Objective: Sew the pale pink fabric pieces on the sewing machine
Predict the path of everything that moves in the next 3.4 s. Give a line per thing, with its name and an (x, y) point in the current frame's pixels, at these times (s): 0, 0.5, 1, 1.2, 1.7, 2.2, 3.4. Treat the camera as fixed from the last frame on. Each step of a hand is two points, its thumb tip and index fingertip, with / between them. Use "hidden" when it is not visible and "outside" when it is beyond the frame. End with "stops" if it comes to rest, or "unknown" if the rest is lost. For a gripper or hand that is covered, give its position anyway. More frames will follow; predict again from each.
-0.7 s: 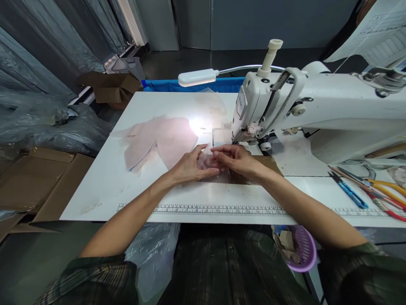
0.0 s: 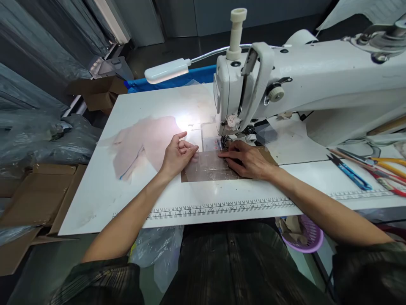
left hand: (198, 148)/(188, 135) (198, 159)/(187, 137) (208, 199)/(211, 198) (208, 197)/(210, 197) (211, 199)/(214, 197) stops
right hand: (228, 161)/(219, 157) (230, 162)/(220, 159) (233, 163)/(221, 161) (231, 167)/(219, 165) (233, 165)/(221, 164) (237, 166)/(224, 164) (239, 161)/(225, 158)

